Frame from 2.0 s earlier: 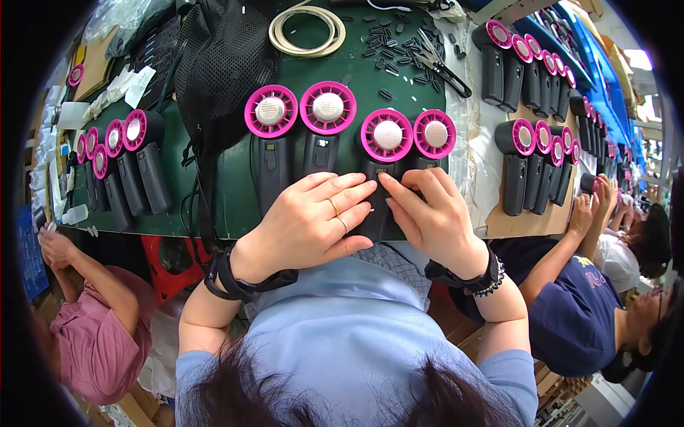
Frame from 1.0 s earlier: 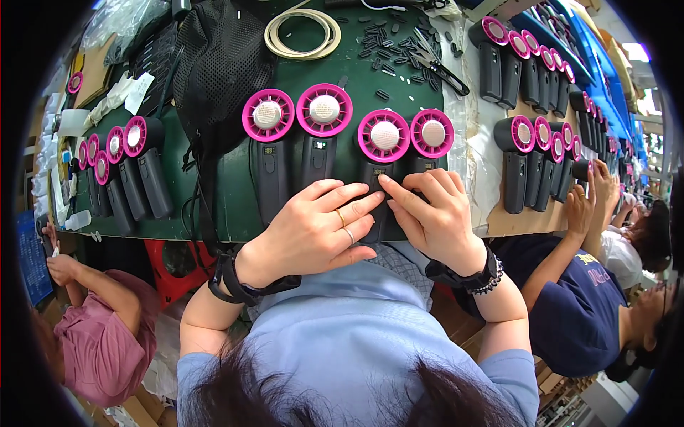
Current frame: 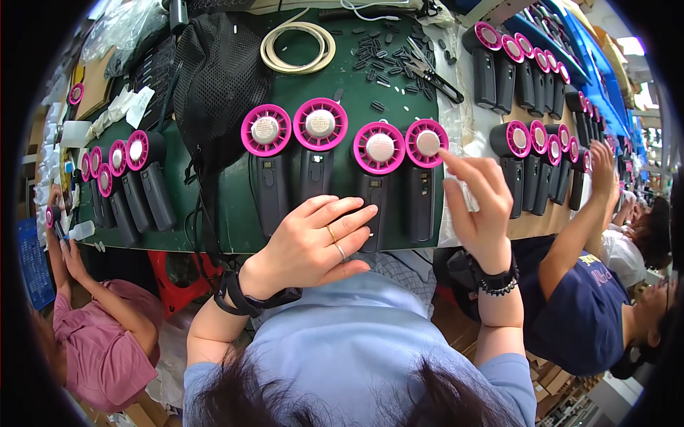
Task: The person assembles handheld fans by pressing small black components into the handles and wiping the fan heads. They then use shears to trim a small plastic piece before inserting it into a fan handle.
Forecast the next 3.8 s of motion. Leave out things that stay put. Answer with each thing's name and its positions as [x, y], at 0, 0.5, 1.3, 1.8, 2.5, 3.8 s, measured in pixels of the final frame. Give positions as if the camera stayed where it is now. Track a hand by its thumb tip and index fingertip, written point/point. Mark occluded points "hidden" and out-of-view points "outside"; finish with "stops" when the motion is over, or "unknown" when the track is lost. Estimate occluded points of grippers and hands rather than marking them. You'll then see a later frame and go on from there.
small black oval button cap: [377, 106] [377, 106] [404, 109] [429, 112] [432, 181] [415, 183]
left hand: [367, 265]/[360, 231] [368, 265]/[364, 228] [398, 268]/[401, 229] [426, 267]/[429, 228] [406, 268]/[414, 229] [403, 262]/[407, 225]
right hand: [447, 181]/[442, 154] [432, 99]/[422, 88] [388, 106]/[379, 97] [434, 109]/[415, 101] [440, 186]/[436, 179] [418, 187]/[419, 179]

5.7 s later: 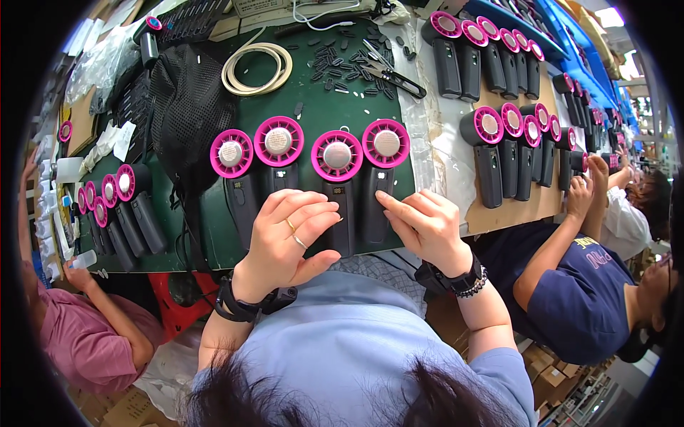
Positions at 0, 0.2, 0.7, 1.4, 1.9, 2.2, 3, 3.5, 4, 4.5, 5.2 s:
left hand: [345, 253]/[334, 216] [341, 258]/[333, 223] [341, 253]/[337, 223] [341, 250]/[341, 219] [340, 249]/[346, 220] [340, 248]/[346, 217] [342, 249]/[345, 214] [347, 254]/[348, 212] [356, 254]/[349, 204] [358, 258]/[350, 203] [277, 251]/[253, 215]
right hand: [394, 211]/[381, 192] [395, 210]/[382, 192] [397, 210]/[384, 192] [395, 211]/[385, 192] [393, 212]/[385, 191] [390, 212]/[383, 193] [392, 215]/[385, 194] [394, 210]/[388, 184] [392, 209]/[386, 178] [391, 209]/[385, 178] [304, 249]/[308, 220]

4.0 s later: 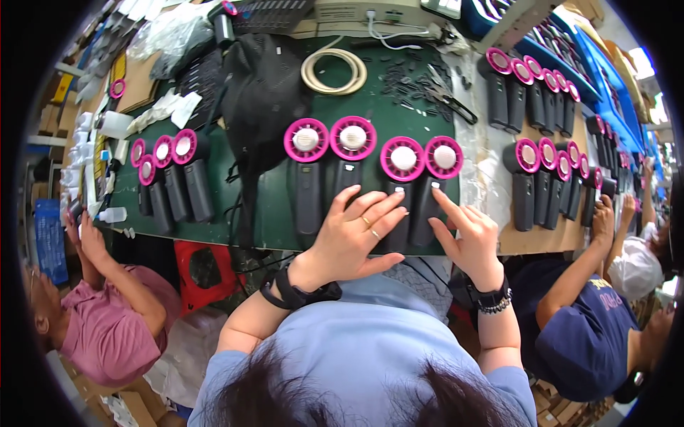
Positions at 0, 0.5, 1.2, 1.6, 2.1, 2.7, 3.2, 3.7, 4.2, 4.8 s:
black handheld fan with pink head: [308, 171] [308, 171] [308, 171] [308, 171] [308, 171] [305, 175] [310, 172] [293, 169] [105, 191] [128, 169]
black handheld fan with pink head: [349, 168] [349, 168] [349, 168] [349, 168] [349, 168] [346, 171] [354, 168] [352, 155] [183, 103] [199, 80]
left hand: [401, 255]/[402, 208] [402, 259]/[404, 206] [329, 240]/[312, 203] [330, 246]/[315, 208] [323, 232]/[306, 198] [321, 216]/[296, 185] [334, 199]/[291, 170] [324, 203]/[259, 167] [137, 195]/[91, 202] [149, 181]/[110, 173]
right hand: [437, 221]/[437, 190] [436, 220]/[436, 190] [354, 243]/[364, 216] [356, 238]/[363, 216] [347, 235]/[352, 213] [343, 223]/[344, 190] [347, 207]/[352, 156] [363, 208]/[365, 143] [210, 126]/[171, 81] [209, 103]/[183, 69]

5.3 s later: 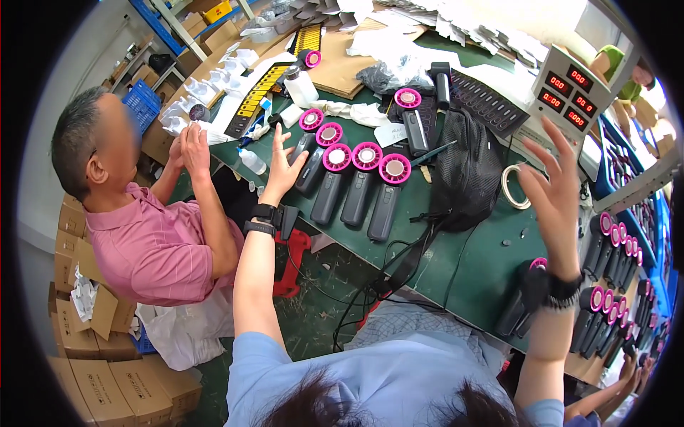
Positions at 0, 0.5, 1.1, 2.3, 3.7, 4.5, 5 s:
black handheld fan with pink head: [524, 292] [524, 292] [524, 293] [466, 265] [480, 259] [476, 255] [476, 255]
black handheld fan with pink head: [550, 302] [550, 302] [545, 302] [505, 284] [504, 273] stops
black handheld fan with pink head: [587, 317] [587, 317] [587, 317] [587, 317] [579, 322] [518, 300] [521, 298]
black handheld fan with pink head: [600, 319] [600, 319] [600, 319] [600, 319] [600, 319] [546, 295] [543, 292]
left hand: [305, 153]/[279, 123] [434, 265]/[441, 240] [495, 345]/[520, 326] [451, 299]/[467, 273] [464, 287]/[479, 260] [491, 289]/[502, 277] [476, 284]/[486, 272]
right hand: [525, 173]/[545, 124] [554, 321]/[559, 307] [519, 320]/[545, 311] [482, 310]/[508, 288] [561, 336]/[577, 336] [501, 320]/[523, 312] [583, 345]/[596, 345]

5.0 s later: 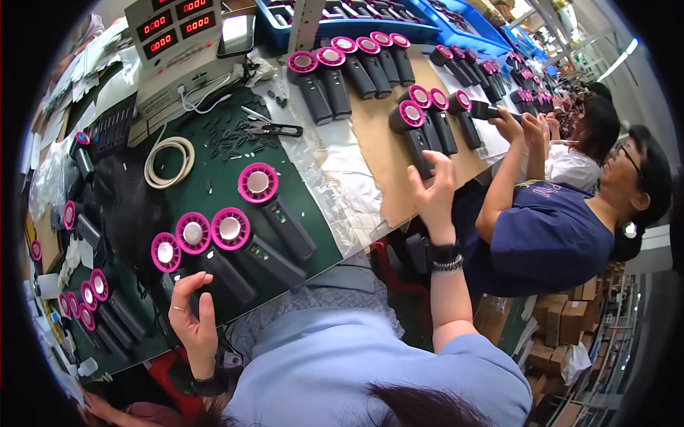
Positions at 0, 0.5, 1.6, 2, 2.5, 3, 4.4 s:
black handheld fan with pink head: [415, 139] [387, 164] [308, 205] stops
black handheld fan with pink head: [426, 120] [426, 120] [421, 119] [370, 171] [342, 179] stops
tiny white plastic piece: hidden hidden hidden hidden [275, 258] [251, 256] [220, 205]
left hand: [205, 294]/[200, 275] [209, 296]/[204, 279] [215, 294]/[210, 275] [257, 280]/[262, 255] [259, 281]/[269, 258] [241, 281]/[243, 254] [211, 218]/[220, 211]
right hand: [407, 171]/[423, 155] [385, 195]/[405, 172] [418, 138]/[435, 121] [370, 201]/[388, 165] [369, 176]/[376, 139] [294, 137]/[297, 124] [283, 112]/[285, 108]

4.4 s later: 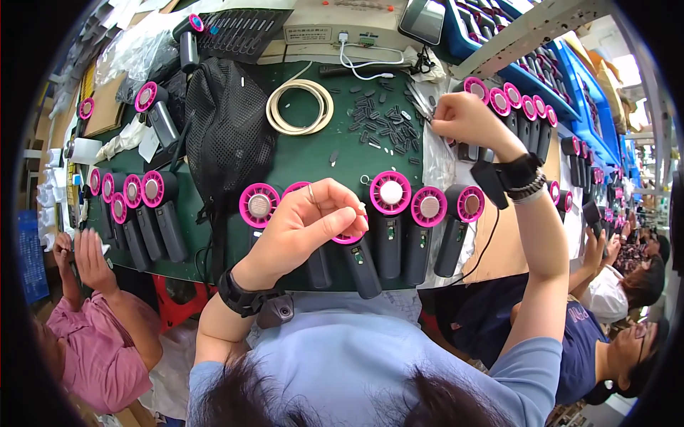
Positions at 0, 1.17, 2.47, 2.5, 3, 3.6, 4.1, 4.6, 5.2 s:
metal tweezers: [421, 109] [456, 236] [501, 252] [500, 251] [495, 249] [484, 269] [484, 267] [495, 249] [479, 234]
tiny white plastic piece: [362, 205] [380, 226] [458, 240] [457, 239] [454, 238] [458, 238] [454, 236] hidden hidden
left hand: [346, 214]/[357, 210] [370, 232]/[371, 227] [340, 235]/[350, 212] [340, 234]/[351, 212] unknown
right hand: [437, 126]/[439, 122] [461, 235]/[454, 224] [498, 249]/[505, 245] [496, 249]/[504, 244] [488, 246]/[495, 242] [472, 261]/[479, 260] [473, 260]/[477, 257] [499, 247]/[494, 236] [483, 233]/[473, 221]

